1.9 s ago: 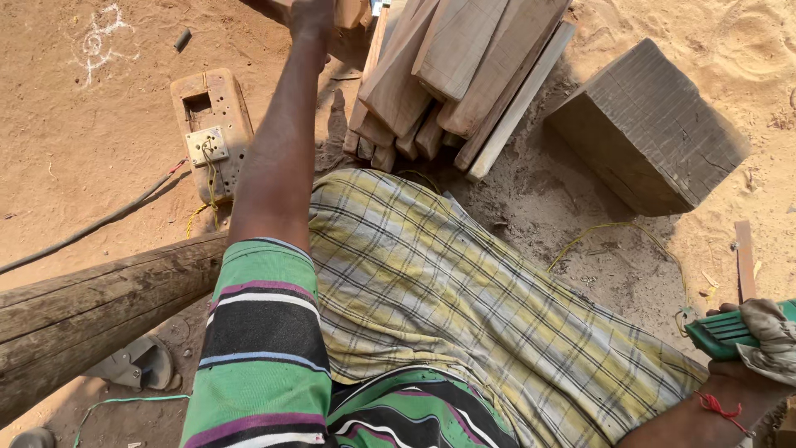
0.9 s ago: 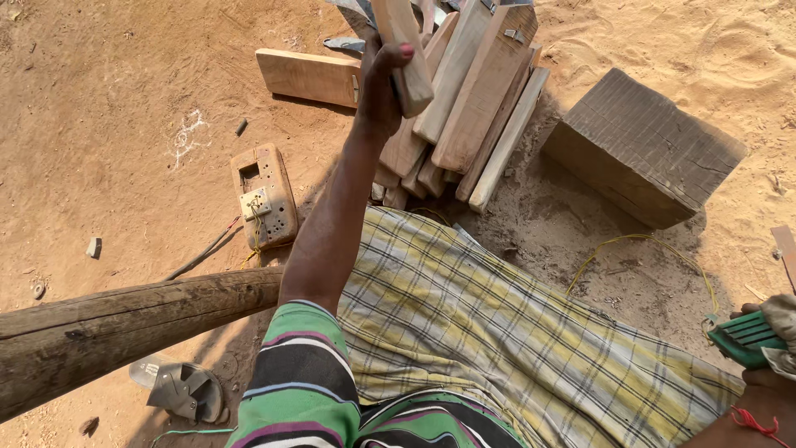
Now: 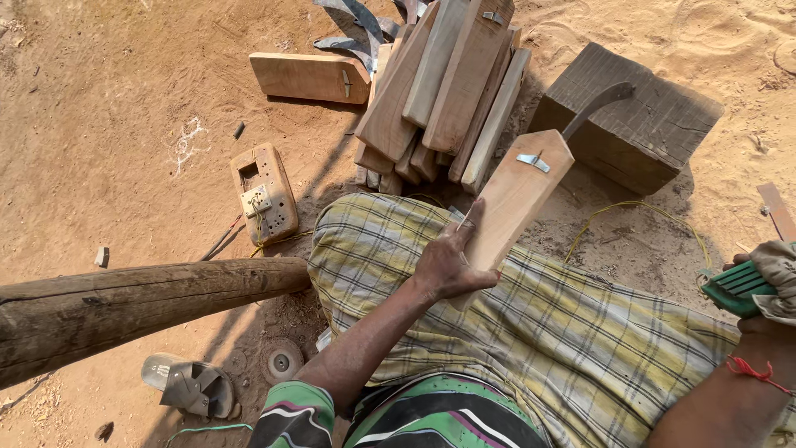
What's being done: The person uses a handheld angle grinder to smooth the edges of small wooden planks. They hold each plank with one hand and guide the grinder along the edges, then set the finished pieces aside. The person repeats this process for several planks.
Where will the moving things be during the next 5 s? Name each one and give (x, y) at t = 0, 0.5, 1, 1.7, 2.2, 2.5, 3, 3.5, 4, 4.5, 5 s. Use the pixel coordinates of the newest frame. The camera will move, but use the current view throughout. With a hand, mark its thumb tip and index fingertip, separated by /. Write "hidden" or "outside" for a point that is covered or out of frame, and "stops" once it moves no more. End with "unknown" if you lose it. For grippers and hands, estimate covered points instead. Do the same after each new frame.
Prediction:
green angle grinder: (750, 286) (720, 247) (741, 273) (693, 247) (674, 233) (664, 216) (669, 179) (657, 194) (679, 188) (677, 186) (668, 185)
wooden plank with curved metal blade: (510, 212) (514, 207) (518, 215) (516, 205) (517, 197) (523, 193) (522, 193) (520, 191) (528, 191) (536, 192) (537, 193)
left hand: (495, 272)/(471, 191) (497, 239)/(508, 222) (508, 228)/(522, 194) (508, 211)/(517, 196) (503, 207)/(514, 207) (503, 206)/(511, 207) (503, 208)/(512, 205) (502, 205)/(506, 209) (508, 209)/(517, 190) (518, 213)/(525, 185) (518, 216)/(525, 188)
right hand: (751, 264)/(744, 247) (676, 258)/(732, 240) (709, 286)/(739, 273) (677, 270)/(708, 260) (669, 260)/(695, 239) (666, 254)/(695, 214) (661, 251)/(695, 203) (658, 246)/(690, 204) (673, 254)/(705, 205) (679, 253)/(708, 205) (669, 243)/(702, 196)

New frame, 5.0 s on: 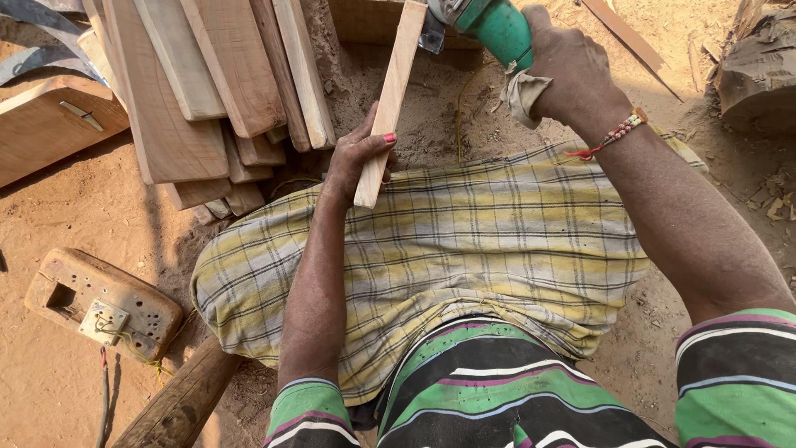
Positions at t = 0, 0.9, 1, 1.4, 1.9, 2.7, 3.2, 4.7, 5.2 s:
green angle grinder: (495, 25) (505, 26) (504, 26) (506, 37) (509, 34) (495, 36) (504, 32) (496, 48) (476, 53)
wooden plank with curved metal blade: (391, 103) (392, 103) (391, 104) (389, 105) (388, 106) (387, 103) (385, 103) (402, 169) (407, 174)
left hand: (389, 141)/(376, 105) (391, 141)/(378, 106) (391, 140)/(378, 106) (389, 139)/(376, 105) (387, 139)/(374, 107) (387, 140)/(374, 111) (382, 140)/(382, 126) (413, 200)/(411, 195) (422, 204)/(413, 190)
right hand: (525, 82)/(527, 19) (518, 77)/(533, 45) (520, 76)/(539, 50) (528, 91)/(544, 37) (523, 77)/(544, 61) (522, 81)/(536, 37) (517, 84)/(529, 30) (500, 89)/(514, 41) (496, 95)/(509, 53)

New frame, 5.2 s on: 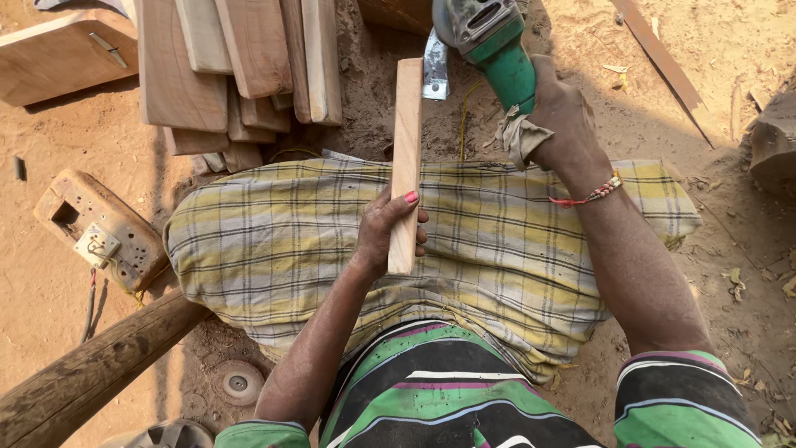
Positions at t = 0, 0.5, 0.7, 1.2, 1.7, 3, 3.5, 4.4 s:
green angle grinder: (500, 56) (516, 39) (519, 18) (502, 33) (566, 45) (548, 69) (542, 62) (513, 65)
wooden plank with curved metal blade: (405, 165) (437, 175) (434, 187) (437, 196) (430, 213) (409, 184) (405, 166) (379, 144)
left hand: (411, 198)/(411, 184) (447, 206)/(414, 170) (447, 215)/(414, 177) (450, 226)/(417, 185) (442, 247)/(422, 208) (414, 211)/(422, 211) (405, 193)/(416, 195) (374, 178)/(385, 185)
right hand: (513, 103)/(534, 62) (524, 100)/(551, 48) (520, 96)/(551, 33) (515, 102)/(538, 46) (554, 75)/(587, 30) (533, 90)/(560, 75) (528, 89)/(556, 58) (505, 103)/(526, 62)

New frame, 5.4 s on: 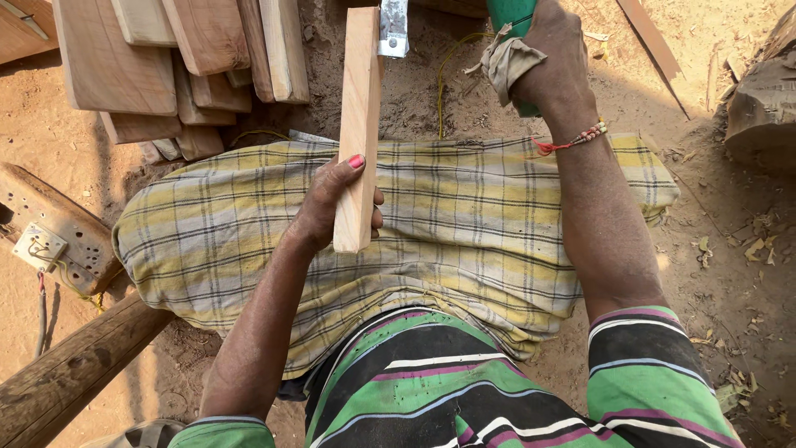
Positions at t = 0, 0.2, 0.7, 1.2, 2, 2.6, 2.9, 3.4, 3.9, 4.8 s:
green angle grinder: (510, 17) (494, 33) (519, 12) (537, 13) (604, 3) (632, 31) (622, 61) (635, 49) (643, 35) (626, 38)
wooden plank with curved metal blade: (358, 129) (363, 131) (365, 119) (382, 132) (263, 34) (251, 127) (351, 219) (409, 120) (277, 79) (306, 221)
left hand: (355, 160)/(368, 164) (364, 161)/(374, 167) (363, 156)/(376, 162) (388, 170)/(391, 160) (311, 61)/(208, 20) (317, 195)/(297, 166) (362, 264)/(363, 248) (412, 150)/(421, 153) (329, 146)/(302, 116) (338, 263)/(320, 238)
right hand: (495, 41)/(521, 11) (495, 46)/(517, 30) (502, 42)/(529, 27) (517, 41)/(547, 24) outside outside/(651, 5) (697, 15)/(669, 4) (704, 16)/(662, 6) outside outside/(650, 2)

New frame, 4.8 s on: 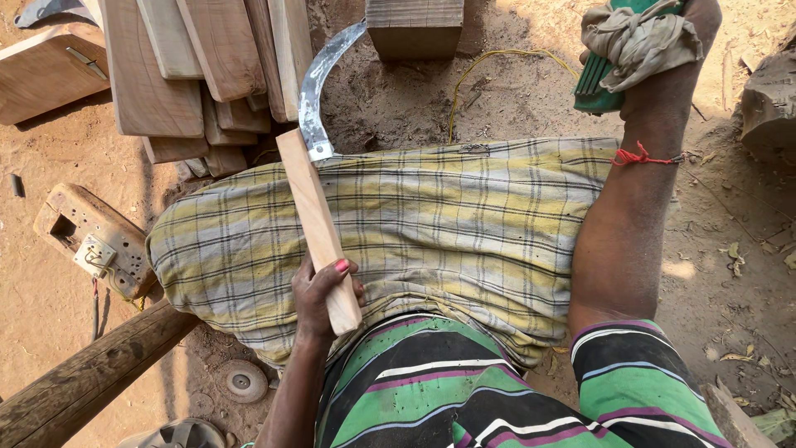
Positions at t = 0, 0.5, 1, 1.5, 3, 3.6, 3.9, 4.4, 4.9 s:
green angle grinder: (622, 44) (625, 41) (612, 42) (633, 55) (656, 34) (531, 30) (491, 23) (480, 8) (472, 11)
wooden plank with curved metal blade: (318, 230) (340, 252) (378, 206) (374, 203) (375, 140) (342, 112) (358, 96) (350, 88) (344, 86)
large dark wooden block: (414, 25) (414, 25) (459, 15) (454, 14) outside stops
left hand: (347, 270)/(333, 247) (341, 293)/(359, 280) (378, 245)/(388, 227) (362, 245)/(381, 220) (340, 220)/(341, 148) (323, 152)/(343, 152) (338, 129)/(354, 139) (334, 114)/(349, 129) (329, 110)/(347, 124)
right hand: outside/(643, 7) (649, 0)/outside (626, 10)/(627, 17) (651, 26)/(655, 29) outside (513, 77)/(548, 17) (511, 74)/(518, 4) (499, 56)/outside (500, 62)/(504, 1)

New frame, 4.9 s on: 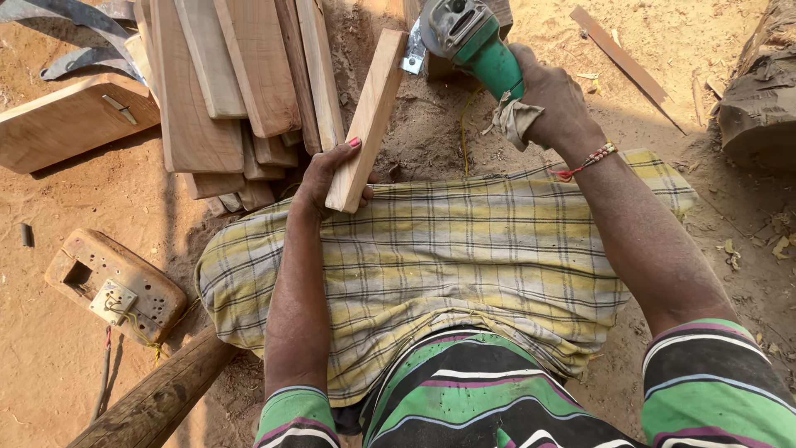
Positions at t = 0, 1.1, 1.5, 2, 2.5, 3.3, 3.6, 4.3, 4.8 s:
green angle grinder: (481, 52) (500, 8) (517, 10) (489, 21) (473, 34) (550, 30) (522, 46) (525, 63) (495, 72)
wooden plank with curved metal blade: (367, 121) (399, 140) (419, 172) (405, 187) (405, 187) (419, 189) (421, 188) (413, 173) (410, 169)
left hand: (355, 143)/(366, 156) (397, 169)/(404, 179) (426, 206)/(410, 212) unknown
right hand: (508, 94)/(509, 43) (508, 74)/(530, 26) (522, 77)/(546, 28) (505, 89)/(525, 42) (493, 93)/(511, 59) (534, 72)/(567, 20) (527, 83)/(551, 56) (532, 85)/(546, 73) (526, 115)/(529, 71)

